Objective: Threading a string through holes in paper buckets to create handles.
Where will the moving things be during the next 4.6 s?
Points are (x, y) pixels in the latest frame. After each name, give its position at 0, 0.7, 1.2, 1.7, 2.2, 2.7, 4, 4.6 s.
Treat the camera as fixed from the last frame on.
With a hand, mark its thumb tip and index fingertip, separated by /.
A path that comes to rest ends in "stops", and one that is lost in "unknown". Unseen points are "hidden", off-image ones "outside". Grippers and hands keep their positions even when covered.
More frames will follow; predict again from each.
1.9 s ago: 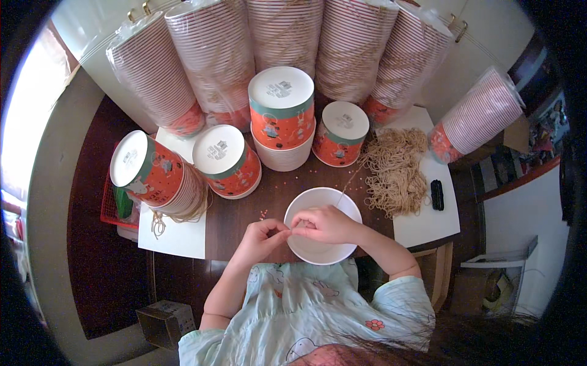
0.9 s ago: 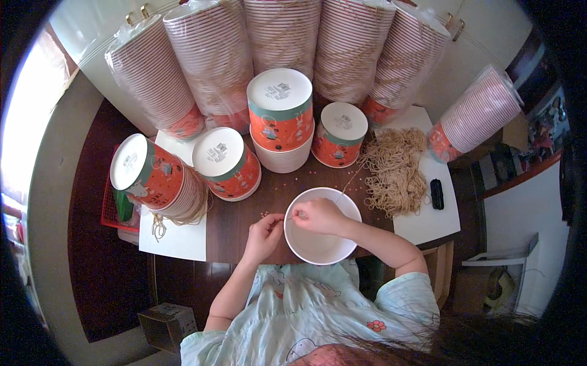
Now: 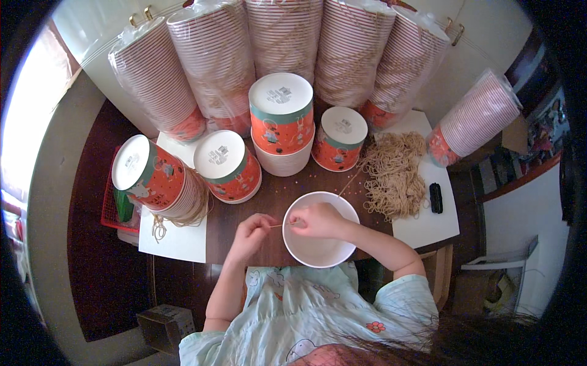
piece of tan twine: (340, 196) (323, 196) (287, 209) (283, 211) (283, 211) (284, 210) (285, 225) (291, 223)
left hand: (265, 230)/(268, 231) (291, 223)/(292, 221) (284, 219)/(284, 218) (280, 221)/(277, 217) (276, 224)/(273, 219) (276, 221)/(276, 217) (277, 222)/(282, 223) (277, 226)/(281, 222)
right hand: (294, 228)/(296, 224) (303, 219)/(298, 217) (297, 223)/(297, 219) (286, 226)/(289, 221) (289, 220)/(290, 218) (289, 220)/(290, 218) (289, 230)/(286, 223) (288, 224)/(288, 220)

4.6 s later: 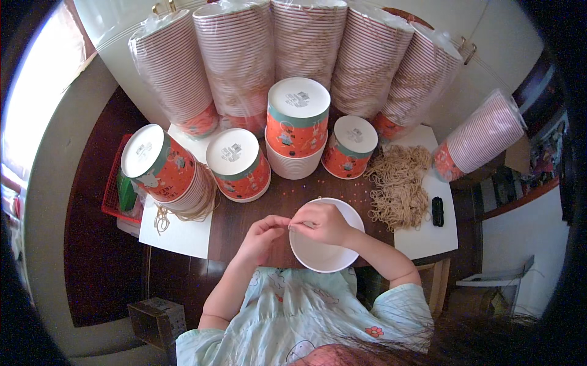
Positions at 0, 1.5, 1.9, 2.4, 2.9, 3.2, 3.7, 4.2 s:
piece of tan twine: (298, 225) (294, 222) (293, 222) (292, 225) (290, 224) (288, 215) (287, 222) (287, 222)

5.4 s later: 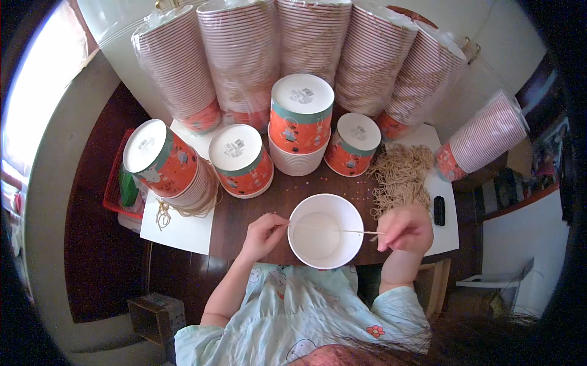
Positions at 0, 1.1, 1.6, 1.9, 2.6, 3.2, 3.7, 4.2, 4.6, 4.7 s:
orange Halloween paper bucket: (325, 231) (325, 212) (335, 214) (345, 199) (328, 207) (327, 208) (328, 208) (328, 202) (332, 206) (335, 207)
piece of tan twine: (349, 231) (368, 244) (360, 214) (333, 217) (347, 237) (345, 240) (345, 239) (340, 229) (339, 227) (345, 226)
left hand: (284, 227)/(286, 222) (299, 192)/(300, 180) (324, 180)/(319, 176) (308, 205)/(303, 200) (293, 223)/(290, 224) (294, 223)/(290, 223) (294, 222)/(290, 222) (288, 226)/(289, 220) (291, 226)/(292, 219) (295, 229)/(294, 225)
right hand: (394, 244)/(387, 238) (458, 229)/(444, 223) (359, 214)/(366, 211) (323, 221)/(327, 215) (294, 222)/(293, 218) (294, 219)/(294, 218) (294, 218)/(295, 214) (297, 219)/(298, 216) (298, 222)/(299, 219) (300, 223)/(301, 220)

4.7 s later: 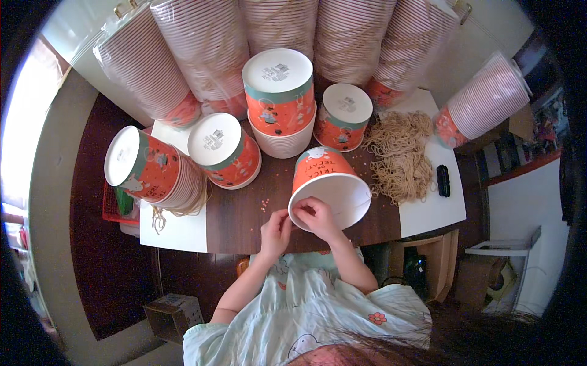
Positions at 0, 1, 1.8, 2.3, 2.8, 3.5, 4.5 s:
orange Halloween paper bucket: (329, 188) (304, 194) stops
piece of tan twine: (343, 208) (297, 224) (318, 180) stops
left hand: (289, 217)/(288, 212) (261, 222)/(264, 225) (276, 213)/(277, 214) (273, 217)/(275, 218) (267, 218)/(266, 216) (269, 222)/(262, 212) (266, 226)/(267, 220)
right hand: (295, 209)/(295, 206) (306, 227)/(306, 221) (294, 222)/(289, 225) (286, 220)/(286, 216) (289, 235)/(290, 231) (279, 229)/(279, 224) (279, 224)/(279, 220)

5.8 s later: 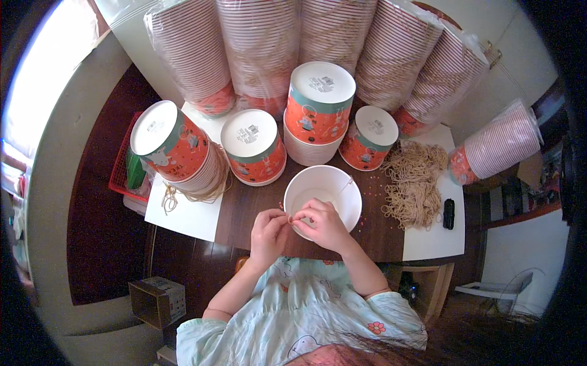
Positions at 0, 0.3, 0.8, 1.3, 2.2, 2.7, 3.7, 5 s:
right hand: (296, 224)/(297, 220) (296, 224)/(298, 220) (296, 233)/(294, 222) (298, 224)/(300, 220) (300, 221)/(300, 218) (300, 219)/(300, 217) (298, 220)/(299, 217) (301, 220)/(305, 208)

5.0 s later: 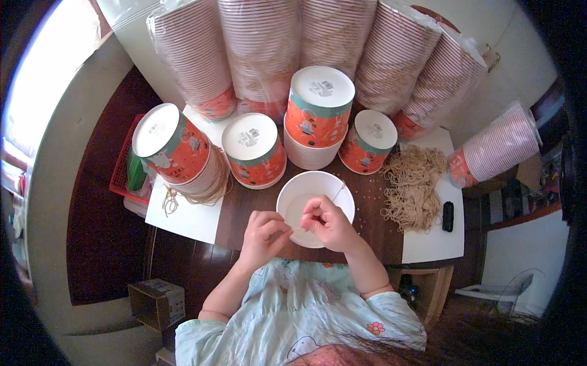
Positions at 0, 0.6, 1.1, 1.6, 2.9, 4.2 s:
orange Halloween paper bucket: (316, 208) (316, 208) (316, 208) (316, 208) (320, 220) (138, 126)
piece of tan twine: (335, 196) (339, 198) (335, 200) (332, 199) (325, 208) hidden
left hand: (289, 234)/(286, 230) (282, 236)/(280, 233) (283, 236)/(281, 232) (284, 238)/(281, 232) (280, 226)/(281, 225) (149, 170)/(145, 173)
right hand: (300, 223)/(305, 210) (305, 230)/(306, 215) (290, 236)/(294, 231) (291, 241)/(295, 236) (298, 259)/(301, 254) (200, 196)/(198, 190)

